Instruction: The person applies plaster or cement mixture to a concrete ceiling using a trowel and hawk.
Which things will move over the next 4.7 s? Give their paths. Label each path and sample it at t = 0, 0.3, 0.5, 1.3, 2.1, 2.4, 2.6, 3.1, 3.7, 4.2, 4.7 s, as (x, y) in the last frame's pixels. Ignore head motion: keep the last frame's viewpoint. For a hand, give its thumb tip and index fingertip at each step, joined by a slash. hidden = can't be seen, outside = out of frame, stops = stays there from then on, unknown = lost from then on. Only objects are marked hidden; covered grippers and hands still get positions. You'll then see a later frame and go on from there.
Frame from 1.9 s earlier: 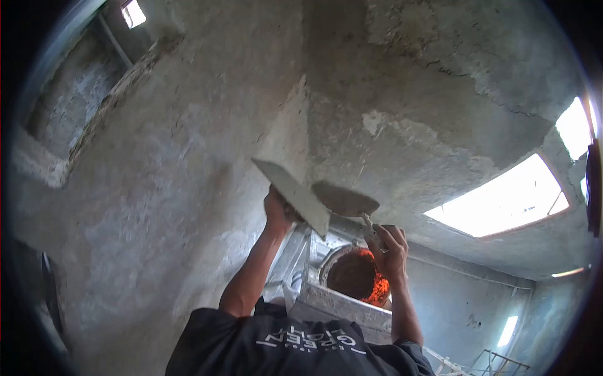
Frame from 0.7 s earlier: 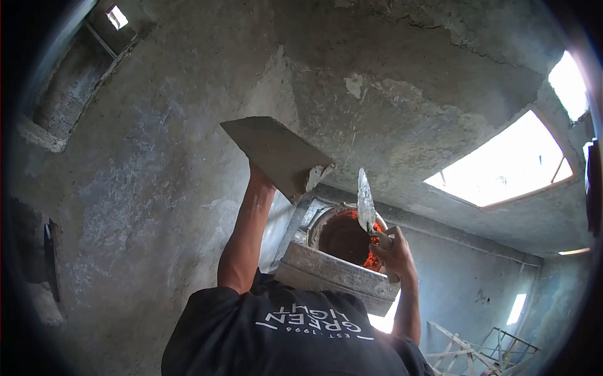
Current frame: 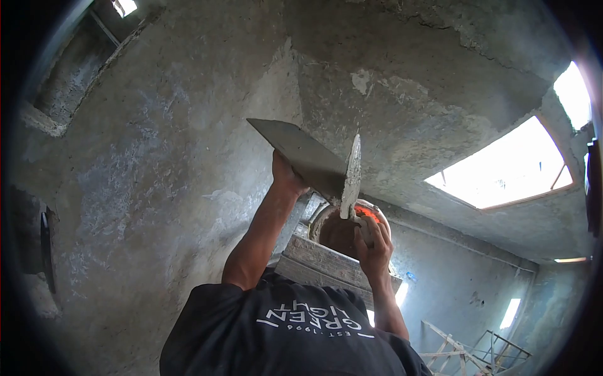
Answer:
rectangular plastering float: (303, 156) (277, 124) (266, 119) (281, 133) (291, 141) (292, 147) (299, 154) (288, 157) (260, 202) (253, 218) (258, 216)
pointed masonry trowel: (351, 188) (326, 211) (368, 190) (359, 199) (348, 212) (342, 215) (342, 218) (336, 219) (353, 145) (340, 75) (338, 57)
left hand: (286, 138)/(301, 136) (256, 110)/(272, 104) (244, 101)/(260, 97) (266, 111)/(282, 107) (275, 120)/(288, 129) (280, 126)/(290, 137) (287, 130)/(293, 143) (279, 140)/(284, 152) (250, 187)/(252, 202) (248, 206)/(247, 216) (251, 204)/(250, 215)
right hand: (358, 230)/(367, 216) (344, 249)/(348, 236) (371, 228)/(382, 217) (372, 233)/(368, 245) (363, 246)/(362, 254) (359, 248)/(356, 245) (359, 249)/(355, 242) (354, 248)/(348, 249) (357, 181)/(364, 172) (346, 99)/(351, 95) (350, 78)/(355, 76)

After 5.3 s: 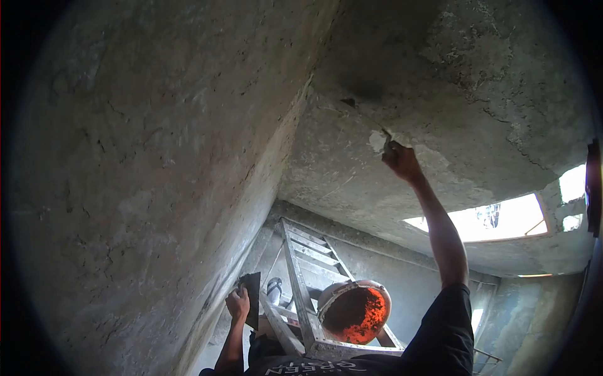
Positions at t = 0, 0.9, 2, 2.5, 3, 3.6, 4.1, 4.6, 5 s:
pointed masonry trowel: (371, 118) (363, 114) (378, 82) (353, 104) (353, 107) (380, 86) (366, 90) (349, 111) (380, 72)
right hand: (384, 156)/(389, 148) (374, 150)/(380, 143) (393, 122)/(399, 114) (371, 135)/(376, 127) (366, 142)/(370, 129) (390, 122)/(397, 112) (382, 129)/(388, 122) (364, 141)/(369, 133) (396, 114)/(400, 111)

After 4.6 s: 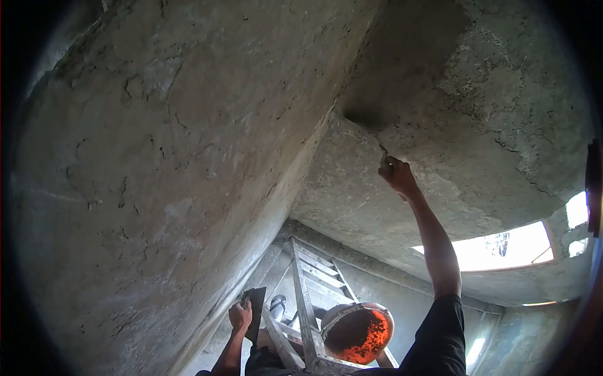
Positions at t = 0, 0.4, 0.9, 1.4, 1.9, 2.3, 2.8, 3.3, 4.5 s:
pointed masonry trowel: (368, 138) (399, 103) (362, 143) (405, 92) (373, 135) (390, 111) (378, 110) (370, 132) (378, 107)
right hand: (381, 168)/(385, 160) (413, 144)/(416, 141) (369, 174)/(376, 164) (406, 139)/(415, 131) (385, 164)/(391, 156) (402, 150)/(409, 142) (396, 146)/(401, 139) (383, 162)/(389, 156) (403, 139)/(407, 135)

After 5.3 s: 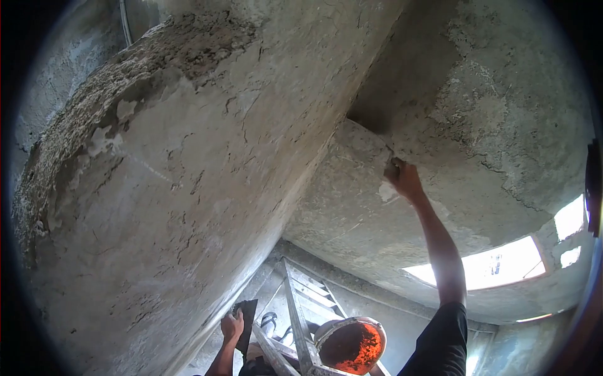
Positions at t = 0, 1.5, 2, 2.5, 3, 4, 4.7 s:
rectangular plastering float: (247, 323) (248, 324) (247, 325) (247, 324) (247, 323) (327, 317) (345, 311)
pointed masonry trowel: (373, 142) (383, 134) (446, 82) (398, 118) (451, 106) (391, 337) (382, 349)
left hand: (240, 311)/(232, 315) (243, 311)/(236, 318) (241, 312)/(235, 318) (241, 312)/(234, 318) (243, 308)/(237, 314) (314, 301)/(330, 299) (333, 294)/(351, 292)
right hand: (386, 172)/(391, 163) (398, 169)/(404, 157) (449, 130)/(456, 121) (405, 158)/(409, 156) (438, 153)/(443, 151) (388, 363)/(399, 353) (389, 375)/(398, 364)

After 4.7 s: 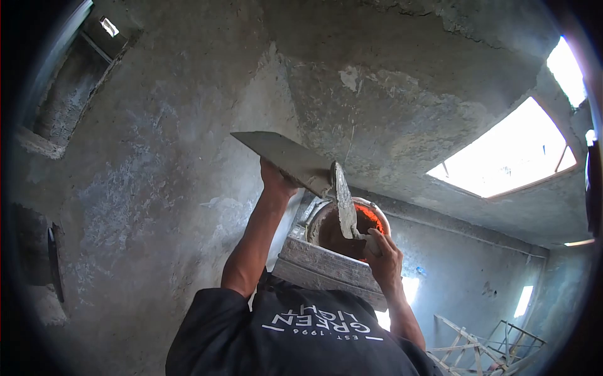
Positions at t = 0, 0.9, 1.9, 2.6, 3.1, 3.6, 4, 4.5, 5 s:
rectangular plastering float: (287, 161) (282, 160) (289, 162) (283, 176) (261, 210) (263, 214) (264, 209) (268, 213) (265, 214)
pointed masonry trowel: (346, 208) (361, 213) (346, 221) (345, 215) (371, 174) (350, 28) (348, 6) outside outside
left hand: (268, 143)/(284, 139) (261, 137)/(277, 132) (276, 144)/(290, 153) (267, 160)/(275, 173) (250, 197)/(251, 211) (254, 204)/(254, 215) (257, 201)/(255, 208) (261, 206)/(257, 212) (258, 205)/(257, 214)
right hand: (368, 249)/(373, 230) (378, 248)/(373, 253) (365, 252)/(368, 243) (354, 255)/(361, 247) (376, 215)/(384, 205) (367, 57)/(375, 51) (370, 27)/(378, 28) (371, 11)/(378, 9) outside

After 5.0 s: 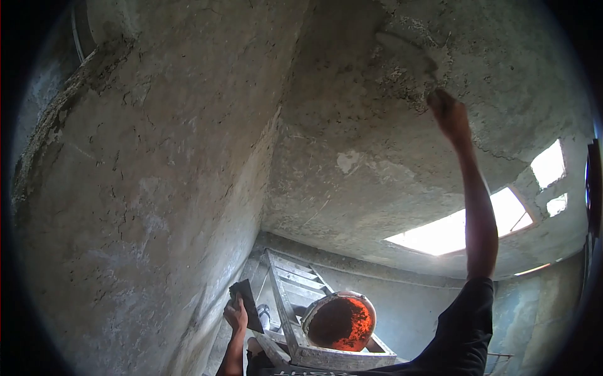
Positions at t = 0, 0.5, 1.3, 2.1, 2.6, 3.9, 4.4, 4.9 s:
pointed masonry trowel: (413, 60) (390, 81) (387, 79) (378, 99) (420, 60) (418, 51) (386, 67) (417, 96)
left hand: (240, 296)/(236, 302) (240, 296)/(235, 303) (229, 303)/(226, 309) (235, 297)/(231, 304) (233, 295)/(231, 303) (237, 293)/(232, 300) (237, 292)/(232, 299) (232, 299)/(228, 304)
right hand: (429, 98)/(434, 96) (413, 116)/(418, 121) (406, 114)/(410, 125) (394, 129)/(401, 130) (436, 99)/(443, 101) (437, 89)/(442, 87) (404, 96)/(410, 107) (431, 130)/(436, 142)

